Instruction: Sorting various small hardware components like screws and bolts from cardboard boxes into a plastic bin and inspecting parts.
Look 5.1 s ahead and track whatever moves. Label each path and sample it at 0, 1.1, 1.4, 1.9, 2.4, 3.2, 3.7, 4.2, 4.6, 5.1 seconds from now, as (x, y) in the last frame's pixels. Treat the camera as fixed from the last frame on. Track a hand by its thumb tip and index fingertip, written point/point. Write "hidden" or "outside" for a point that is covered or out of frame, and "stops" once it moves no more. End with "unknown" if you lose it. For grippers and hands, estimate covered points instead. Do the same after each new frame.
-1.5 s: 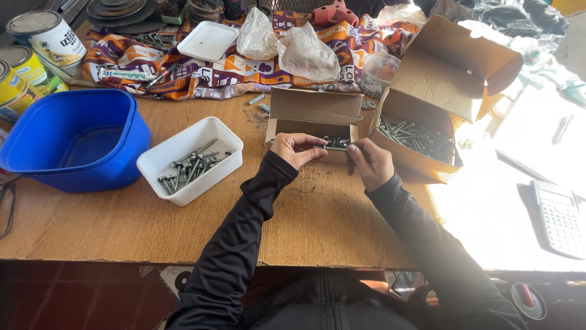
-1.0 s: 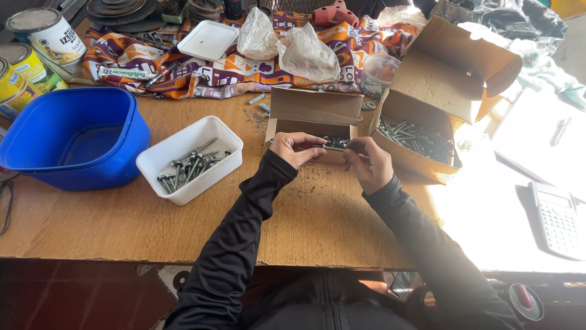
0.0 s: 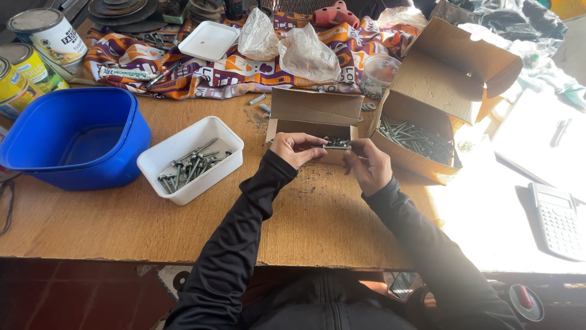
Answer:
left hand: (326, 153)/(327, 141) (326, 154)/(325, 142) (327, 153)/(326, 142) (332, 157)/(331, 145) (331, 157)/(330, 145) (332, 157)/(330, 145) (337, 164)/(335, 151) (334, 159)/(331, 148) stops
right hand: (349, 151)/(347, 149) (350, 151)/(345, 147) (351, 149)/(344, 155) (352, 150)/(346, 167) (348, 155)/(346, 153) (348, 155)/(345, 150) (353, 151)/(350, 169) (345, 157)/(343, 158) (352, 151)/(346, 170) (346, 157)/(344, 157)

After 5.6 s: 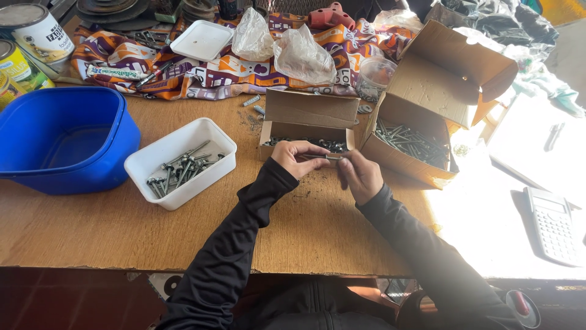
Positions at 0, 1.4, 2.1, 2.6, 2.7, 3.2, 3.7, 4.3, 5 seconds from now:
right hand: (344, 159)/(337, 164) (348, 158)/(339, 177) (343, 163)/(339, 160) (345, 160)/(337, 169) (342, 163)/(336, 158) (345, 157)/(339, 178) (340, 162)/(333, 168) (340, 163)/(336, 164) (343, 160)/(335, 181)

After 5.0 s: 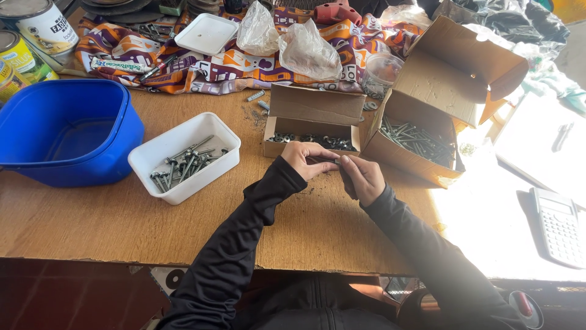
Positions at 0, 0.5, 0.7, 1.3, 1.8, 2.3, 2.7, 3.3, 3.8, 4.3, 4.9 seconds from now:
long metal screw with washer: (330, 160) (335, 158) (339, 160) stops
left hand: (339, 167)/(341, 155) (333, 160)/(334, 156) (333, 160)/(333, 159) (332, 155)/(328, 158) stops
right hand: (347, 157)/(339, 178) (352, 148)/(347, 173) (347, 152)/(342, 175) (341, 163)/(341, 154) (339, 164)/(340, 155) (337, 166)/(339, 154) (338, 164)/(342, 154) (339, 164)/(339, 154) (338, 168)/(344, 154) (344, 155)/(336, 162) (344, 160)/(346, 151)

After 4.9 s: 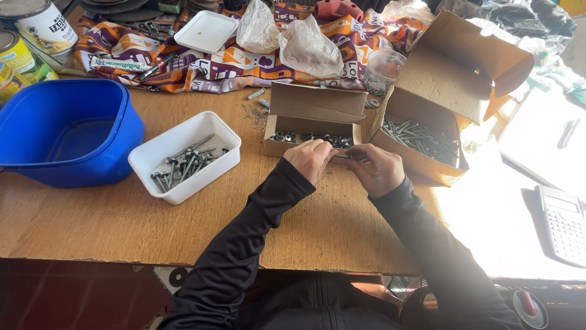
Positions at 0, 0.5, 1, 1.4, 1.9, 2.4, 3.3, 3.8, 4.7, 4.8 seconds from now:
long metal screw with washer: (342, 156) (215, 138) hidden hidden hidden hidden hidden hidden hidden hidden
long metal screw: hidden hidden hidden hidden hidden (408, 109) (341, 142) (344, 146) stops
small sealing washer: hidden hidden hidden hidden hidden (314, 119) (332, 136) (336, 142) stops
left hand: (333, 152)/(328, 155) (205, 142)/(200, 147) (295, 140)/(289, 135) (299, 126)/(299, 128) (299, 127)/(302, 130) (310, 125)/(315, 118) (331, 136)/(329, 128) (338, 141)/(338, 136) (333, 140)/(333, 134) (337, 144)/(335, 136)
right hand: (345, 159)/(348, 149) (423, 120)/(429, 114) (414, 158)/(413, 137) (413, 160)/(408, 150) (413, 158)/(407, 145) (417, 120)/(420, 110) (356, 149)/(352, 145) (356, 150)/(351, 147) (353, 149)/(354, 138) (358, 143)/(357, 139)

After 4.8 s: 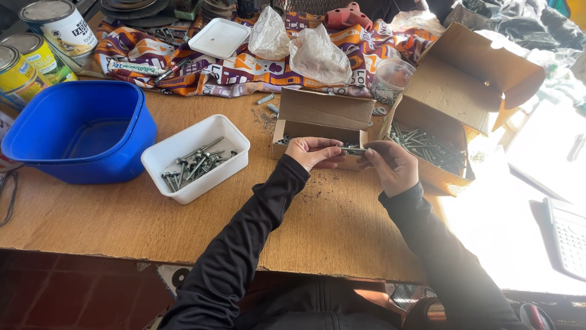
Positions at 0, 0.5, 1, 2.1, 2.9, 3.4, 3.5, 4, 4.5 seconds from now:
long metal screw: (353, 149) (354, 153) (355, 155) (358, 159) (354, 153) (353, 159) (351, 155) (353, 162) (349, 155)
small sealing washer: (342, 148) (343, 151) (345, 153) (348, 157) (343, 151) (346, 157) (343, 154) (348, 161) (343, 154)
left hand: (344, 150)/(342, 143) (346, 152)/(344, 145) (347, 154)/(346, 148) (349, 159)/(347, 151) (344, 153)/(343, 146) (348, 160)/(347, 151) (344, 155)/(344, 148) (350, 164)/(349, 154) (344, 156)/(344, 148)
right hand: (365, 150)/(364, 146) (366, 151)/(363, 156) (370, 149)/(364, 160) (376, 148)/(368, 167) (363, 158)/(361, 156) (370, 152)/(363, 177) (364, 157)/(359, 162) (373, 152)/(363, 175) (362, 159)/(358, 159)

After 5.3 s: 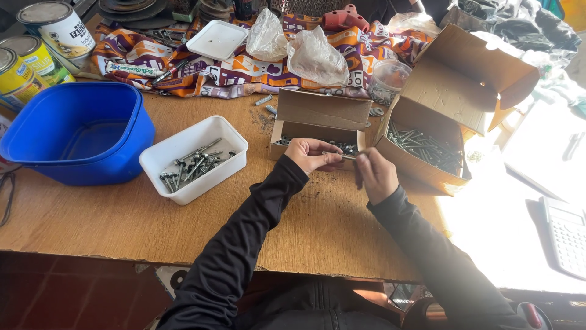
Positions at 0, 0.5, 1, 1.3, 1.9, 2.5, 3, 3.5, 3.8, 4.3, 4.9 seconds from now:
small sealing washer: (342, 156) (345, 160) (340, 155) (340, 154) (342, 160) (346, 154) hidden hidden hidden (354, 165) (355, 166)
left hand: (342, 157)/(341, 150) (346, 163)/(345, 153) (340, 155)/(339, 146) (342, 159)/(341, 149) (343, 164)/(342, 155) (341, 147)/(337, 162) stops
right hand: (362, 155)/(355, 166) (366, 153)/(357, 181) (357, 159)/(356, 162) (361, 157)/(356, 166) (358, 157)/(355, 168) (367, 148)/(359, 171) (347, 162)/(345, 165) (348, 162)/(345, 168) (354, 155)/(341, 175) (347, 166)/(347, 163) (357, 154)/(342, 174)

